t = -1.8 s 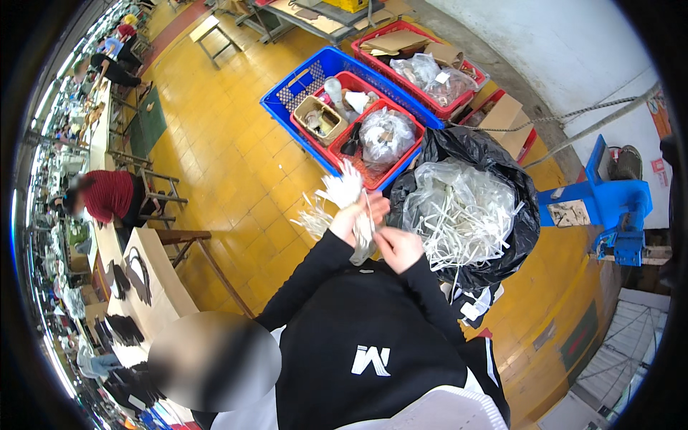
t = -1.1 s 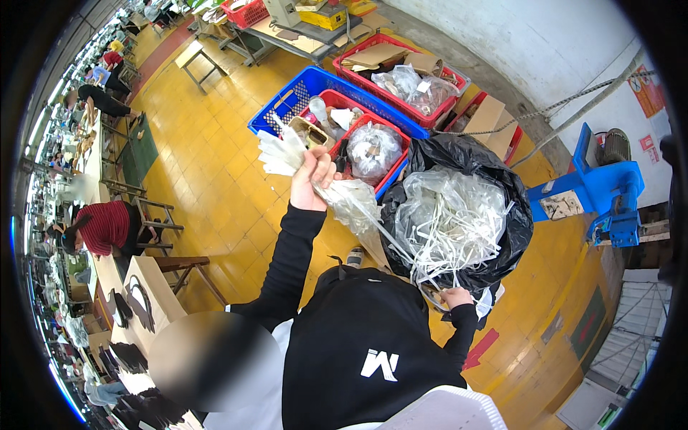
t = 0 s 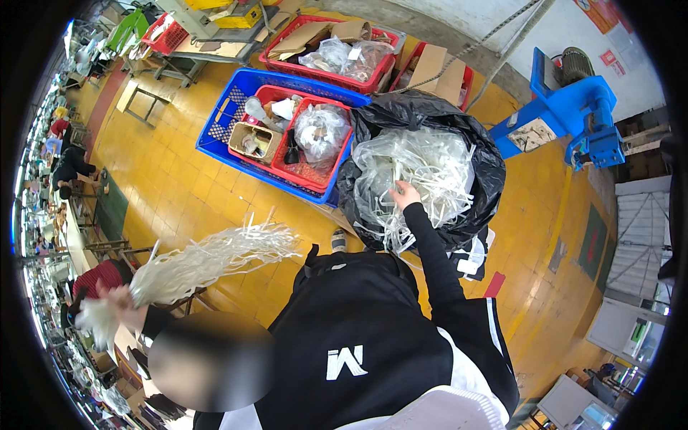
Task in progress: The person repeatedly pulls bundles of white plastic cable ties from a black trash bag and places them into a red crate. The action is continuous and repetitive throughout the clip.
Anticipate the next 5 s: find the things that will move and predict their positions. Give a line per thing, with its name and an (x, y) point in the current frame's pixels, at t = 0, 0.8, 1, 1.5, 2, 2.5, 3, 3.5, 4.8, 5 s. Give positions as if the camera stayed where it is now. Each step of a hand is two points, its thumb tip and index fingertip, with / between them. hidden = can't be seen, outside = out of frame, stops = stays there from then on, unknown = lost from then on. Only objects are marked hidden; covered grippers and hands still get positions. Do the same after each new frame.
bundle of white plastic strips: (172, 275) (252, 214) (262, 212) (267, 215) (213, 217) (158, 272) (139, 289) (280, 211) (183, 232) (171, 252)
left hand: (104, 290)/(106, 286) (266, 205)/(278, 201) (282, 206)/(295, 203) (287, 208)/(303, 195) (164, 207)/(165, 196) (80, 348)/(78, 340) (85, 309)/(79, 293) (286, 196)/(308, 195) (137, 225)/(141, 215) (115, 258)/(120, 254)
right hand: (391, 190)/(394, 181) (385, 171)/(387, 168) (372, 178)/(368, 168) (389, 136)/(383, 131) (344, 236)/(344, 232) (460, 163)/(460, 162) (453, 173)/(449, 177) (336, 241)/(338, 238) (389, 241)/(394, 240) (332, 229)/(332, 225)

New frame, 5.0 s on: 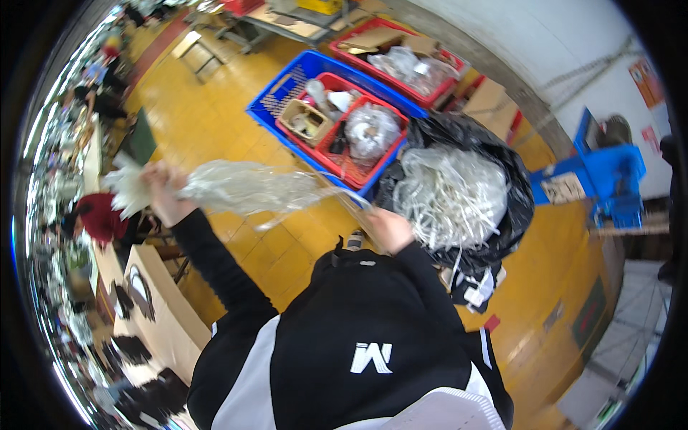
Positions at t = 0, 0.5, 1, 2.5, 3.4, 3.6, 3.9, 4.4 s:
bundle of white plastic strips: (210, 186) (197, 209) (235, 202) (303, 173) (292, 168) (292, 174) (294, 179) (305, 181)
left hand: (147, 171)/(154, 169) (116, 206)/(131, 206) (186, 178)/(195, 186) (295, 139)/(308, 146) (288, 139)/(298, 150) (290, 147)/(304, 155) (290, 151)/(303, 154) (312, 170)/(324, 175)
right hand: (371, 219)/(371, 216) (405, 248)/(404, 235) (502, 194)/(503, 188) (419, 238)/(419, 232) (483, 227)/(496, 213) (476, 229)/(502, 209) (513, 220)/(535, 214) (407, 222)/(408, 211)

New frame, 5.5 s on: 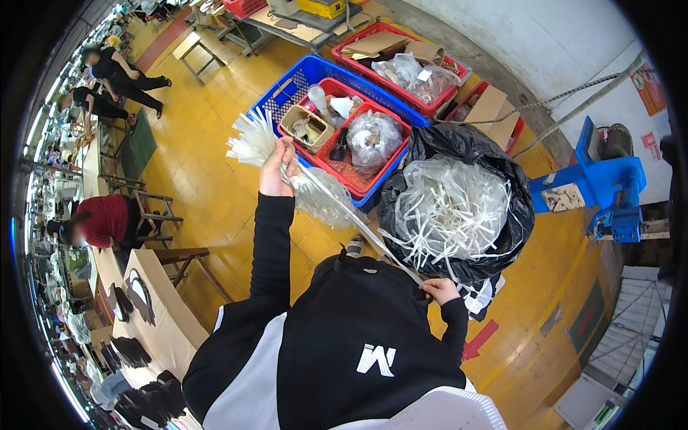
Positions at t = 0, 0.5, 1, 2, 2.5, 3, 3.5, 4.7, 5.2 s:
bundle of white plastic strips: (285, 167) (202, 187) (206, 197) (389, 216) (323, 184) (324, 186) (314, 208) (168, 236) (319, 213)
left hand: (278, 141)/(291, 141) (128, 187)/(135, 180) (165, 181)/(161, 170) (392, 230)/(405, 213) (335, 178)/(339, 184) (341, 190)/(358, 173) (331, 201)/(348, 202) (142, 223)/(118, 212) (338, 218)/(352, 229)
right hand: (424, 287)/(421, 288) (449, 280)/(458, 258) (434, 222)/(433, 210) (431, 242)/(430, 236) (509, 266)/(508, 261) (465, 230)/(453, 225) (359, 229)/(364, 236) (444, 213)/(443, 204) (427, 198)/(432, 189)

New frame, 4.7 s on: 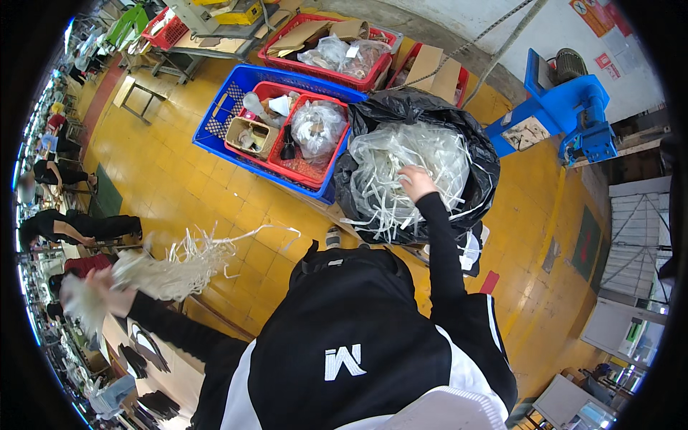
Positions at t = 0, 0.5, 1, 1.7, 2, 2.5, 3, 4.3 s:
bundle of white plastic strips: (145, 276) (270, 214) (284, 203) (242, 207) (216, 213) (204, 205) (190, 219) (300, 203)
left hand: (119, 271)/(95, 267) (288, 214)/(306, 221) (298, 202)/(311, 204) (213, 185)/(226, 184) (181, 196)/(186, 193) (187, 186)/(198, 179) (144, 215)/(146, 208) (317, 200)/(332, 197)
right hand: (402, 181)/(399, 172) (381, 171)/(384, 161) (403, 205)/(404, 201) (381, 230)/(382, 228) (471, 201)/(473, 200) (517, 247)/(519, 251) (478, 262)/(482, 264) (339, 228)/(338, 222)

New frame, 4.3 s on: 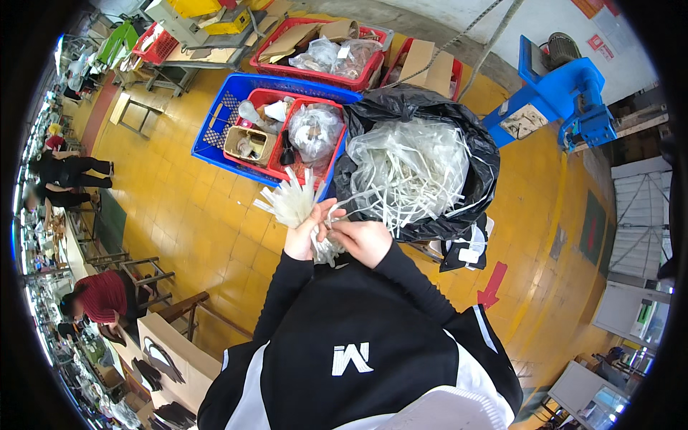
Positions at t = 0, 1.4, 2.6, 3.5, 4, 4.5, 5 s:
bundle of white plastic strips: (299, 210) (293, 217) (315, 206) (212, 232) (173, 297) (171, 295) (283, 209)
left hand: (315, 206)/(330, 201) (314, 215)/(318, 208) (336, 203)/(352, 200) (155, 238)/(149, 237) (114, 345)/(118, 337) (125, 320)/(121, 313) (303, 200)/(320, 197)
right hand: (339, 232)/(338, 226) (365, 207)/(361, 201) (403, 180)/(399, 164) (427, 198)/(428, 206) (457, 191)/(463, 188) (384, 173)/(383, 168) (332, 230)/(327, 220)

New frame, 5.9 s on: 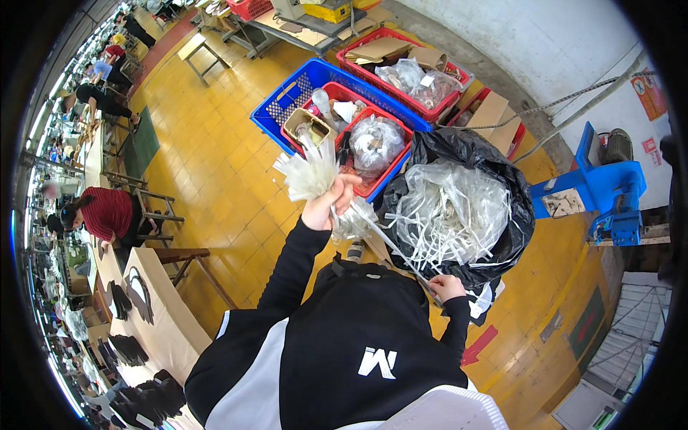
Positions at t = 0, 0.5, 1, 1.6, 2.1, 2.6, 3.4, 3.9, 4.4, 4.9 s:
bundle of white plastic strips: (323, 186) (302, 204) (364, 220) (261, 196) (190, 247) (180, 239) (341, 193) (347, 202) (326, 201) (269, 202)
left hand: (335, 179)/(357, 184) (298, 200)/(320, 225) (370, 231)/(377, 262) (194, 180)/(199, 175) (89, 342)/(88, 332) (116, 245)/(119, 234) (351, 185)/(371, 186) (364, 202)/(377, 198) (323, 181)/(333, 188) (213, 180)/(217, 176)
right hand: (433, 284)/(432, 284) (455, 267)/(454, 264) (396, 231)/(394, 224) (384, 252)/(383, 244) (432, 287)/(433, 258) (430, 209)/(431, 205) (391, 248)/(389, 243) (385, 249)/(384, 250) (384, 255)/(386, 257) (434, 261)/(435, 259)

